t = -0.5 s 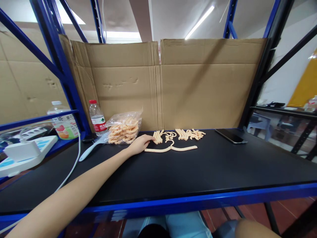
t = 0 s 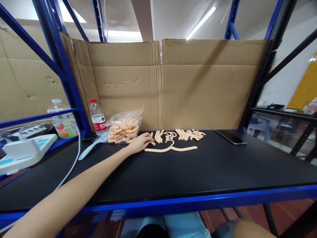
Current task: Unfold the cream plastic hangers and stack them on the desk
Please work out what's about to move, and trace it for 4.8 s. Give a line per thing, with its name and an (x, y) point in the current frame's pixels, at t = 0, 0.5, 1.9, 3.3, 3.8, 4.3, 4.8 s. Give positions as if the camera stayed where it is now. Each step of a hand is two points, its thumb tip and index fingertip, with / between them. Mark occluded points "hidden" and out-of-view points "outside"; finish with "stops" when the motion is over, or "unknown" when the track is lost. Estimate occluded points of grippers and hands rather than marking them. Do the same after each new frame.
cream plastic hanger arm: (152, 140) (152, 140) (153, 126) (154, 141) (155, 143) stops
cream plastic hanger hook: hidden hidden (173, 123) (177, 134) (176, 136) stops
left hand: (151, 141)/(154, 142) (150, 140)/(153, 142) (160, 134)/(159, 131) (169, 150)/(164, 145) (170, 151)/(166, 147) stops

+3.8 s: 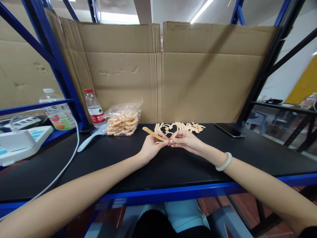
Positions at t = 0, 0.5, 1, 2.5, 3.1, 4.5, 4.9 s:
cream plastic hanger hook: (176, 128) (175, 129) (176, 128) (172, 131) (170, 130) (170, 132) (169, 135)
right hand: (171, 140)/(173, 140) (171, 141)/(173, 141) (170, 141)/(173, 140) (170, 136)/(172, 137) (179, 131)/(176, 131) (173, 140)/(173, 137) (172, 144)/(171, 141)

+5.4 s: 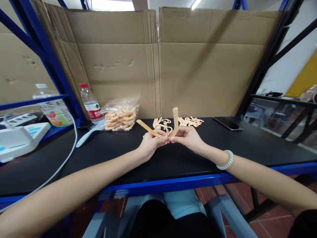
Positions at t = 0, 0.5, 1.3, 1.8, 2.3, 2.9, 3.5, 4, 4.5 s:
cream plastic hanger arm: (151, 131) (152, 127) (160, 141) (159, 137) (160, 139) (160, 136) stops
cream plastic hanger hook: (165, 127) (164, 122) (173, 129) stops
cream plastic hanger arm: (176, 124) (181, 123) (182, 139) (180, 136) (182, 138) (182, 136) stops
left hand: (171, 139)/(166, 137) (167, 132)/(163, 131) (155, 141)/(152, 140) (153, 137)/(153, 138) (153, 138)/(154, 136) (150, 136)/(152, 136) (151, 136)/(151, 135) (151, 134)/(151, 135) (149, 131)/(149, 132)
right hand: (170, 141)/(170, 136) (176, 131)/(177, 128) (186, 140)/(188, 137) (186, 137)/(187, 137) (188, 137)/(187, 135) (189, 136)/(189, 135) (190, 135)/(188, 134) (191, 134)/(189, 133) (190, 128)/(190, 130)

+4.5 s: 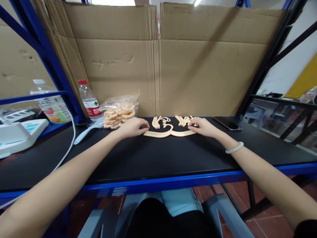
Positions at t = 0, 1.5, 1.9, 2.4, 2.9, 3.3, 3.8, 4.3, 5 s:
cream plastic hanger arm: (154, 123) (149, 122) (153, 118) (155, 125) (154, 136) (154, 137) (155, 138) (155, 135) (153, 131)
cream plastic hanger hook: hidden (171, 112) (181, 113) (177, 115) (179, 119) (179, 121) (177, 122) (179, 122) (172, 124)
left hand: (148, 129)/(148, 130) (150, 123)/(149, 123) (156, 116)/(153, 117) (169, 134)/(163, 129) (170, 140)/(166, 136) (170, 140)/(167, 137) (171, 140)/(168, 138) (173, 140)/(167, 139) (172, 137)/(170, 136)
right hand: (189, 127)/(189, 130) (172, 105)/(175, 108) (181, 113)/(180, 117) (176, 130)/(181, 127) (174, 135)/(174, 134) (174, 136)/(174, 136) (173, 136)/(173, 136) (172, 136)/(174, 135) (172, 132)/(169, 128)

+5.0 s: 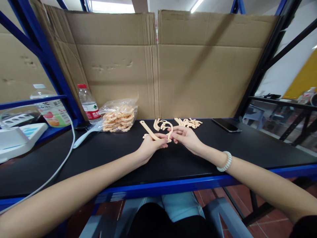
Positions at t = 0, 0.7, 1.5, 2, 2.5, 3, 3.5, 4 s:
cream plastic hanger arm: (152, 134) (151, 129) (150, 129) (148, 129) (148, 130) (150, 131) stops
cream plastic hanger hook: (171, 127) (165, 126) (170, 124) (166, 123) (166, 123) (166, 128) stops
cream plastic hanger arm: (178, 122) (177, 121) (178, 120) (171, 115) (175, 111) (175, 123) (175, 124) (173, 124)
left hand: (171, 140)/(169, 138) (168, 136)/(167, 135) (169, 138)/(166, 136) (167, 135)/(164, 133) (167, 135)/(165, 133) (169, 139)/(165, 137) stops
right hand: (171, 135)/(168, 130) (178, 126)/(176, 128) (178, 115)/(176, 117) (179, 120)/(178, 121) (178, 124)/(180, 122) (170, 137)/(168, 134) stops

